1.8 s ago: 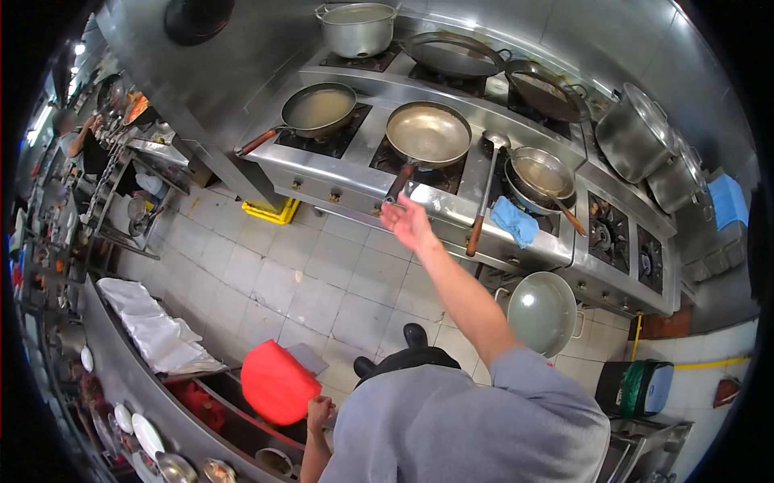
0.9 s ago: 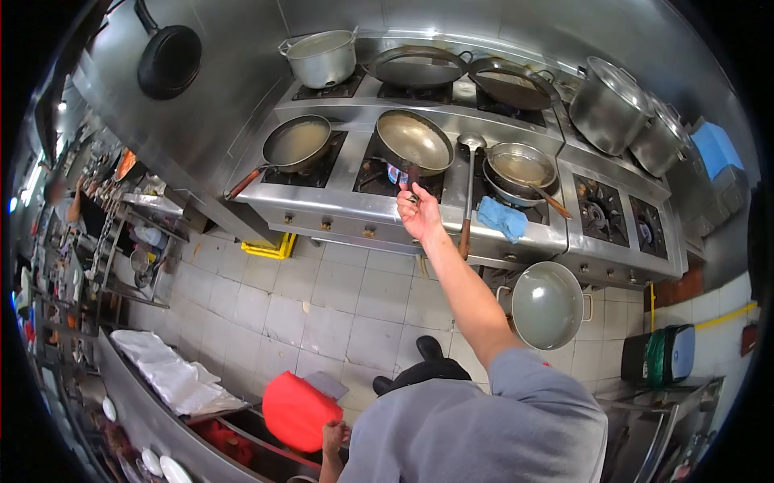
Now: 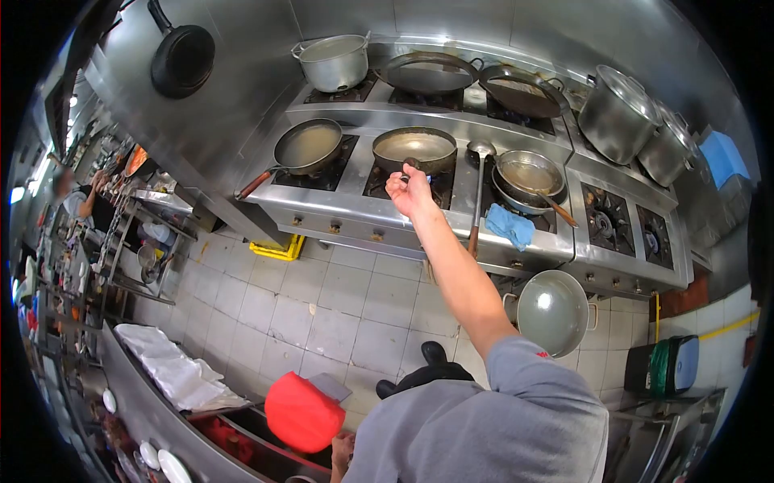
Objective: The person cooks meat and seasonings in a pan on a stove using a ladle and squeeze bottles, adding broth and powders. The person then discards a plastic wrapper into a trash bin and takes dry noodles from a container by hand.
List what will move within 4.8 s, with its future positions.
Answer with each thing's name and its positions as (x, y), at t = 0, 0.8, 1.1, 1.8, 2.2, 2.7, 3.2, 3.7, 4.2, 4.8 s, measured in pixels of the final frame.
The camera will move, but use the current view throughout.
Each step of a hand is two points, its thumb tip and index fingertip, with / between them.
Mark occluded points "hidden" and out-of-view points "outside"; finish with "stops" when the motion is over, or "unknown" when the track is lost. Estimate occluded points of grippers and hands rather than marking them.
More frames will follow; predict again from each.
right hand: (402, 162)/(399, 167) (404, 215)/(398, 226) (394, 318)/(398, 323) (468, 355)/(470, 360) (469, 365)/(471, 369) (466, 361)/(466, 366) (441, 323)/(442, 329) (398, 215)/(395, 218) (438, 247)/(449, 230) (461, 255)/(465, 253)

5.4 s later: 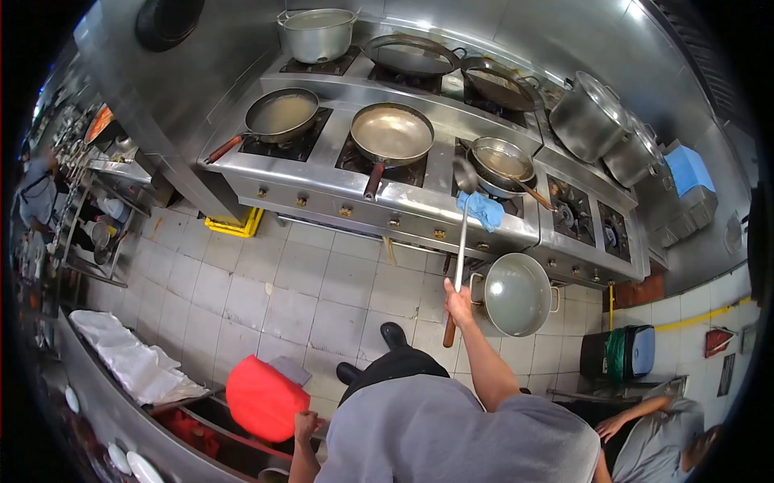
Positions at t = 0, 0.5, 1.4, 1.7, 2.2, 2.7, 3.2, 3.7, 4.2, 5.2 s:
long steel ladle with wooden handle: (461, 251) (446, 267) (450, 248) (453, 243) (453, 242) (452, 243) (452, 245) stops
left hand: (314, 410)/(318, 413) (295, 405)/(297, 407) (305, 358)/(306, 362) (316, 355)/(318, 361) (308, 341)/(309, 345) (301, 337)/(301, 341) (303, 338)/(305, 343) (308, 321)/(309, 326) (367, 176)/(377, 186) (373, 178)/(378, 190)
right hand: (446, 277)/(449, 291) (433, 293)/(439, 308) (447, 275)/(449, 291) (447, 277)/(450, 287) (444, 273)/(451, 286) (441, 274)/(446, 286) (441, 274)/(448, 286) (441, 274)/(444, 288) stops

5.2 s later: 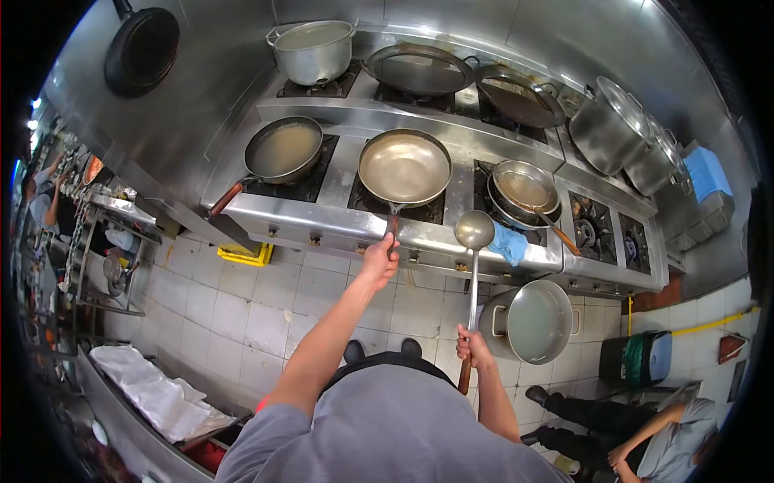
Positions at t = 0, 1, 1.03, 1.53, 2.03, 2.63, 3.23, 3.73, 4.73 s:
left hand: (390, 231)/(396, 243) (384, 243)/(382, 260) (384, 242)/(382, 259) (384, 219)/(392, 236) (392, 215)/(396, 231) (383, 225)/(387, 242) (379, 227)/(380, 246) (383, 219)/(384, 239) (392, 226)/(396, 243)

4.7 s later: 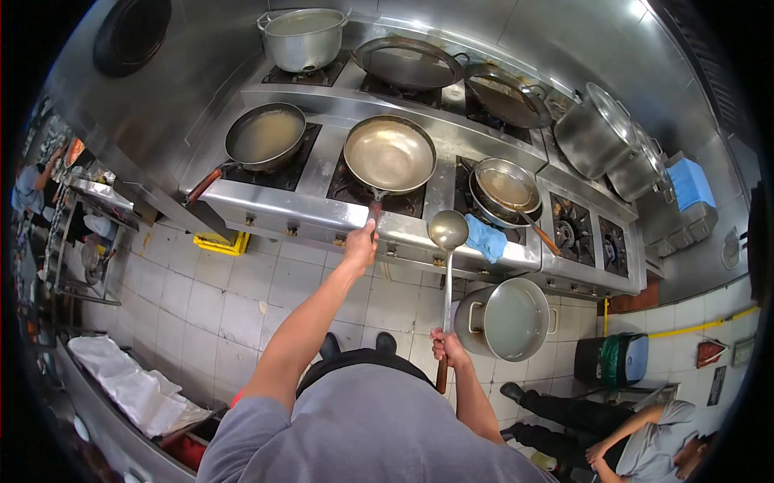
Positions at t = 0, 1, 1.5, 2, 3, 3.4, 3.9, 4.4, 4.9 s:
long steel ladle with wooden handle: (447, 298) (446, 298) (446, 294) (451, 298) (460, 291) (471, 274) (467, 141) (443, 97) (444, 91)
left hand: (372, 217)/(375, 235) (324, 336)/(316, 342) (295, 357)/(297, 363) (360, 220)/(376, 231) (371, 217)/(376, 228) (363, 216)/(369, 227) (365, 216)/(369, 228) (370, 215)/(374, 225) (371, 216)/(376, 226)
right hand: (433, 329)/(434, 335) (431, 330)/(433, 337) (433, 326)/(434, 337) (440, 326)/(443, 339) (450, 320)/(458, 330) (455, 306)/(459, 316) (461, 158)/(462, 159) (438, 104)/(441, 110) (446, 89)/(442, 93)

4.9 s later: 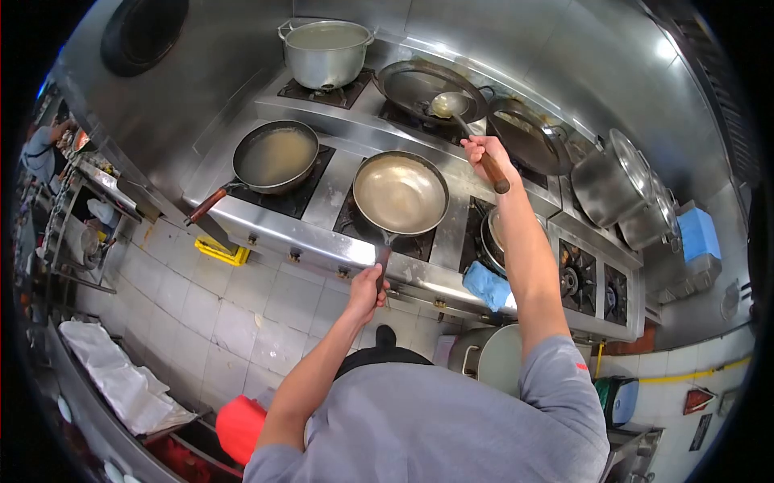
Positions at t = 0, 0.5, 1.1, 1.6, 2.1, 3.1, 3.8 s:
long steel ladle with wooden handle: (469, 135) (483, 144) (484, 158) (468, 244) (439, 267) (433, 272) (449, 266)
left hand: (378, 263)/(382, 272) (348, 282)/(361, 288) (283, 383)/(287, 389) (290, 357)/(294, 361) (318, 325)/(323, 330) (343, 293)/(332, 278) (376, 472)/(371, 467)
right hand: (471, 133)/(466, 137) (486, 140)/(478, 142) (492, 156)/(477, 155) (479, 249)/(463, 248) (434, 277)/(435, 276) (430, 297)/(435, 292) (440, 275)/(444, 264)

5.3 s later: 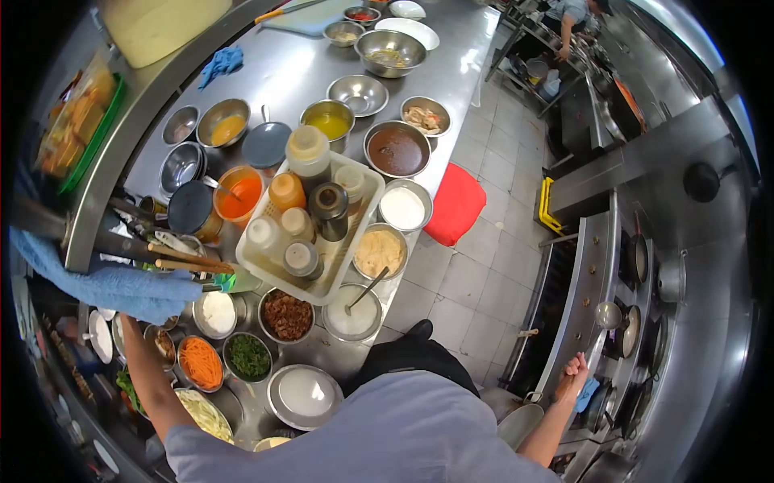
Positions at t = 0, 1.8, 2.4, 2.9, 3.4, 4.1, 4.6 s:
long steel ladle with wooden handle: (590, 357) hidden (627, 368) (635, 358) (627, 363) (625, 351) (623, 352)
handful of chopped red onion: hidden hidden (648, 289) (639, 329) (638, 337) (638, 337) hidden

